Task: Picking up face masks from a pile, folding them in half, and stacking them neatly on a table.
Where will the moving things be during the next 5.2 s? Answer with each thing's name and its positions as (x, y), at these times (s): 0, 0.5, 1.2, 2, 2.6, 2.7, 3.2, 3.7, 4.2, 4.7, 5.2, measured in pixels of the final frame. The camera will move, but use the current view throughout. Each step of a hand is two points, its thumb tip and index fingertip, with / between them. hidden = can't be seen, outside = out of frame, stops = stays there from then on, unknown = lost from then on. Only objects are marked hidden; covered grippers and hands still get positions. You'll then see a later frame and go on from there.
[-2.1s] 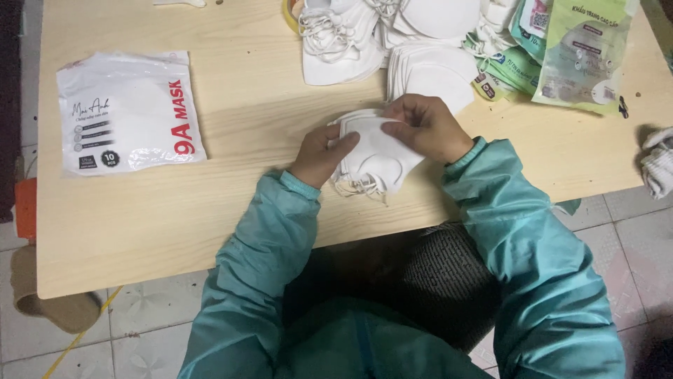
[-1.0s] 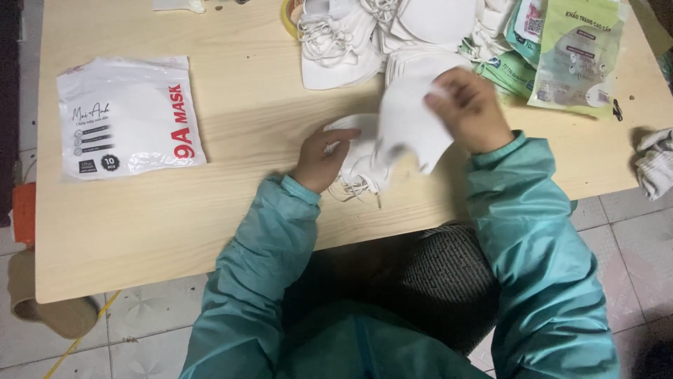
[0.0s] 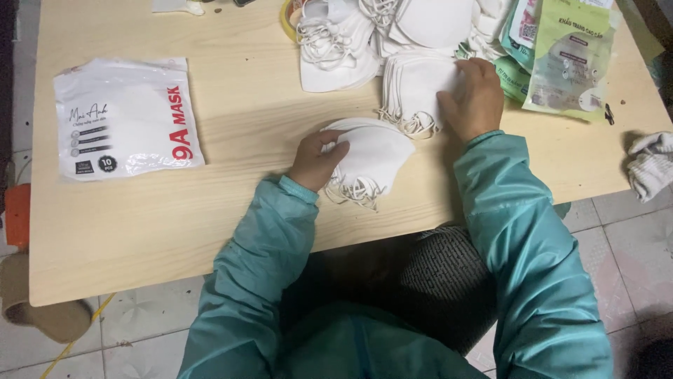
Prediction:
stack of folded white face masks: (368, 158) (365, 155) (357, 153) (355, 154) (353, 152) (348, 151) (360, 153) (344, 152) (347, 133) (353, 146) (358, 133)
white face mask: (429, 86) (433, 86) (420, 95) (376, 135) (373, 134) (385, 111) (368, 145) hidden hidden hidden hidden
left hand: (346, 143)/(349, 133) (340, 142)/(343, 116) (336, 138)/(345, 130) (330, 125)/(339, 123) (326, 123)/(333, 122) (326, 124)/(331, 123) (346, 134)/(343, 129) (325, 127)/(331, 114) (295, 114)/(309, 97) (283, 110)/(301, 99) (345, 137)/(338, 117)
right hand: (441, 92)/(457, 64) (466, 68)/(473, 67) (455, 71)/(457, 69) (399, 104)/(400, 96) (403, 104)/(401, 100) (429, 83)/(426, 80) (389, 119)/(387, 115) (370, 146)/(366, 125) (358, 154)/(358, 129) (362, 148)/(363, 127) (408, 107)/(396, 84)

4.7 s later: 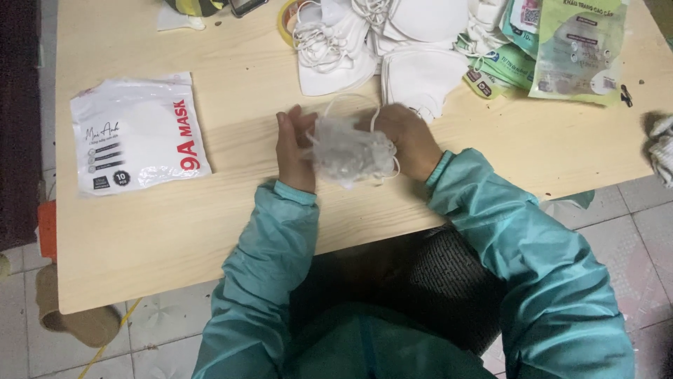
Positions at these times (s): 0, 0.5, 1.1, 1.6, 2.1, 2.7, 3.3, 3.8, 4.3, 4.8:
stack of folded white face masks: (349, 147) (354, 134) (342, 126) (315, 171) (310, 175) (319, 176) (324, 176) stops
left hand: (276, 117)/(296, 104) (341, 139)/(334, 119) (320, 125)/(312, 100) (278, 121)/(314, 124) (278, 121)/(314, 129) (289, 115)/(323, 132) (294, 115)/(327, 140) (293, 112)/(324, 142) (295, 112)/(322, 138) (294, 113)/(330, 135)
right hand: (358, 149)/(359, 128) (401, 106)/(386, 83) (358, 138)/(365, 112) (325, 204)/(324, 162) (327, 202)/(321, 149) (345, 164)/(325, 156) (339, 167)/(323, 158) (345, 161)/(330, 131) (328, 188)/(322, 152) (338, 163)/(323, 142)

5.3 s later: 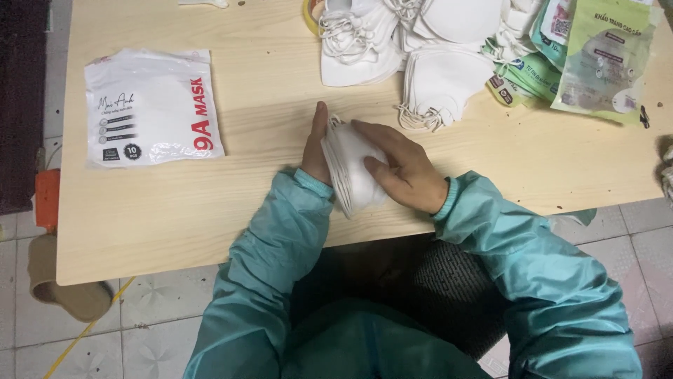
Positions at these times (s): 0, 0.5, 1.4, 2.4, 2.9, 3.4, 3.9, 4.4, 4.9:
stack of folded white face masks: (351, 168) (355, 168) (354, 166) (354, 166) (356, 164) (357, 163) (444, 64) (373, 113) (369, 124)
left hand: (323, 102)/(365, 122) (322, 101)/(343, 121) (330, 103)/(356, 118) (330, 106)/(336, 107) (327, 105)/(333, 110) (328, 107)/(336, 116) (340, 111)/(320, 94) (371, 129)/(352, 100) (375, 143)/(348, 97)
right hand: (368, 158)/(356, 128) (356, 174)/(352, 138) (363, 162)/(351, 139) (361, 169)/(351, 138) (353, 179)/(349, 145) (357, 190)/(352, 124) (460, 87)/(494, 41) (388, 133)/(402, 95) (380, 145)/(384, 96)

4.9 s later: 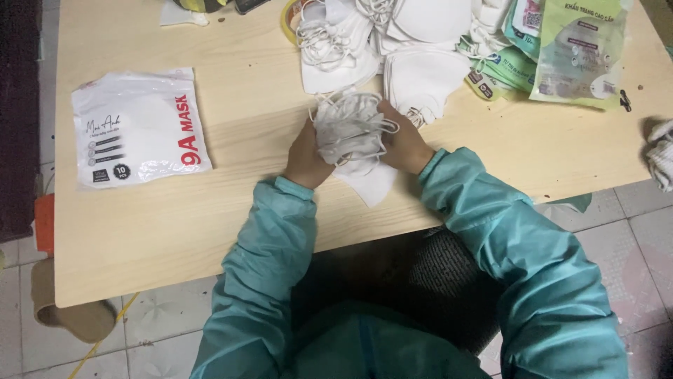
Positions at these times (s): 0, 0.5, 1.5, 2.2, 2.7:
stack of folded white face masks: (348, 127) (345, 127) (332, 112) (353, 138) (345, 135)
white face mask: (371, 181) (371, 181) (398, 102) (412, 92) (412, 92)
left hand: (354, 146)/(326, 103) (341, 146)/(326, 113) (337, 135)/(334, 126) (351, 151)/(335, 113) (335, 151)/(324, 117)
right hand: (361, 148)/(360, 100) (355, 142)/(361, 94) (385, 132)/(398, 67) (356, 149)/(362, 111) (364, 147)/(363, 98)

